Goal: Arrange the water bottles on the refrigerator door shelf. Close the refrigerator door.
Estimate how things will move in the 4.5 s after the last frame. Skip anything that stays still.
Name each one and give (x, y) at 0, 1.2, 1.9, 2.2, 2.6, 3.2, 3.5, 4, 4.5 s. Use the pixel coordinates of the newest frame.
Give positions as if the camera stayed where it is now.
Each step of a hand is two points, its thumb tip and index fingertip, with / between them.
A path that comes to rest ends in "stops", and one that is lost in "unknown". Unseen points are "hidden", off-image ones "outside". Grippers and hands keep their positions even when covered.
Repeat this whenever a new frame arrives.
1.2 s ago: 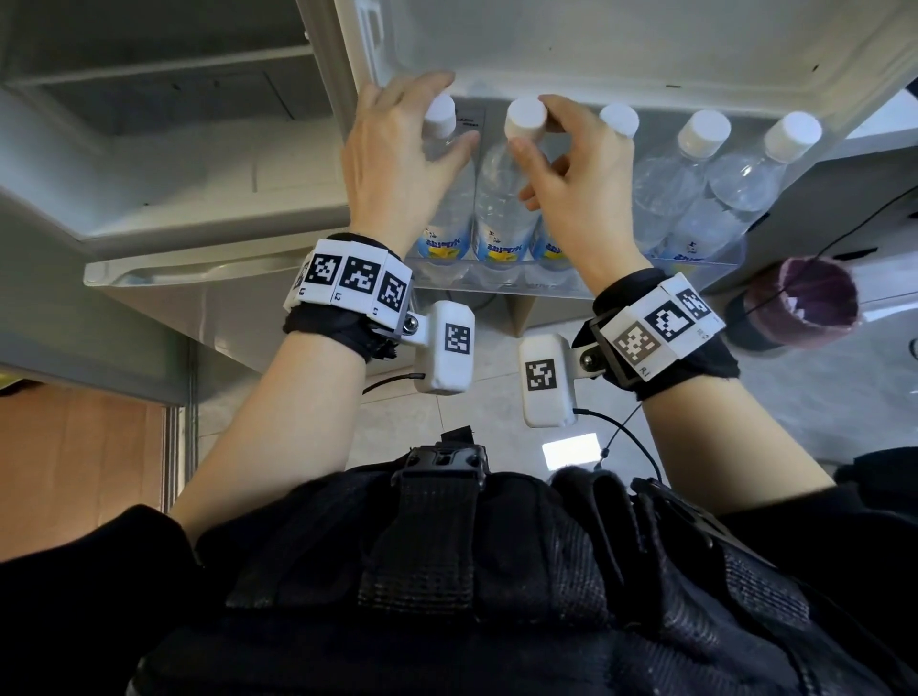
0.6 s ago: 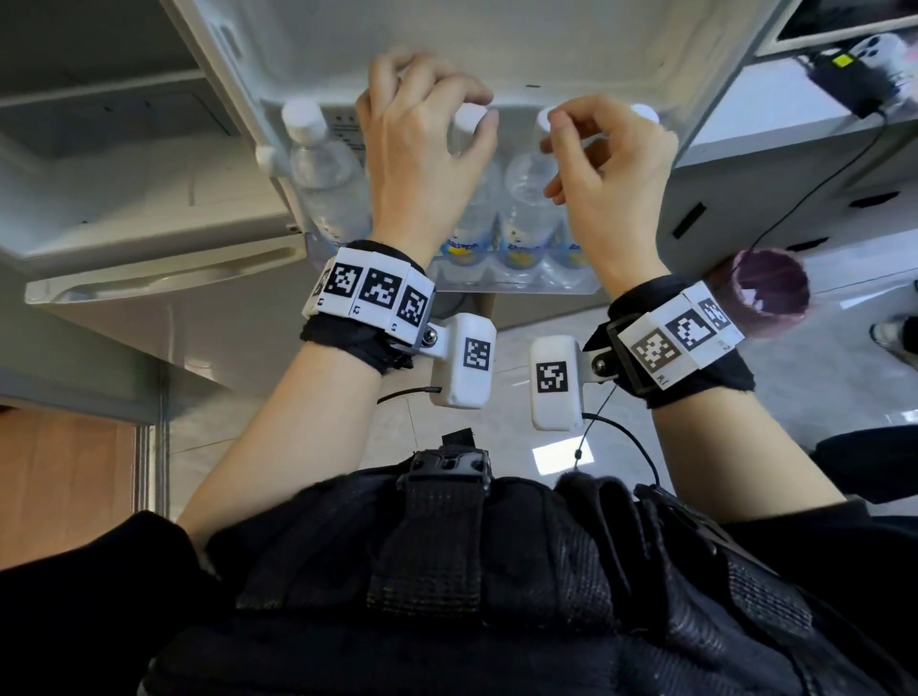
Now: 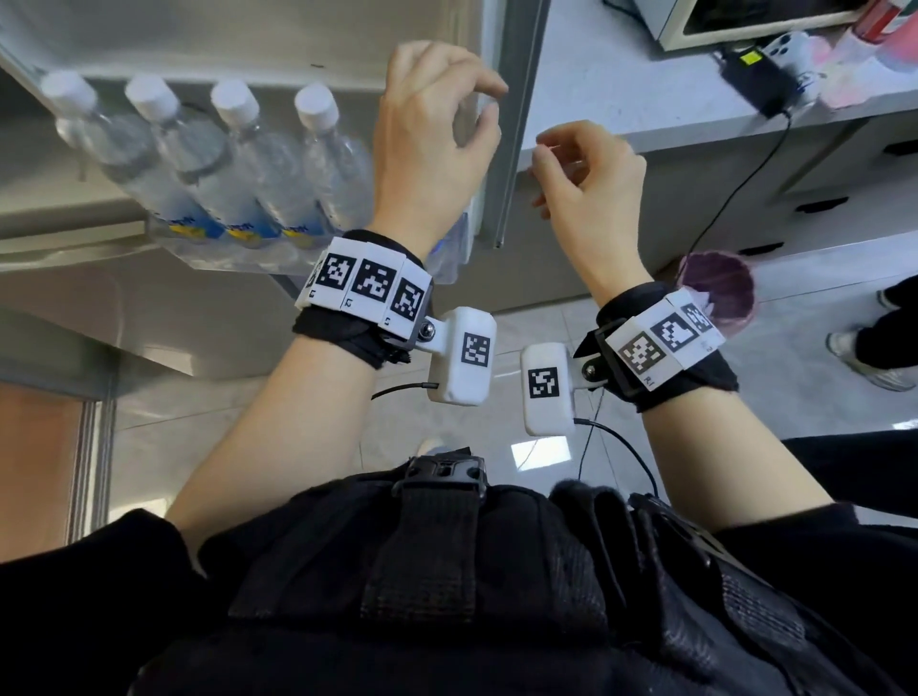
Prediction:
gray upper refrigerator door: (273, 57) (442, 127) (108, 360) outside outside outside outside outside outside
left hand: (482, 104)/(493, 97) (463, 86)/(452, 68) outside outside outside outside outside outside outside
right hand: (543, 149)/(533, 148) (504, 142)/(526, 95) (173, 480)/(176, 429) outside outside outside outside outside outside

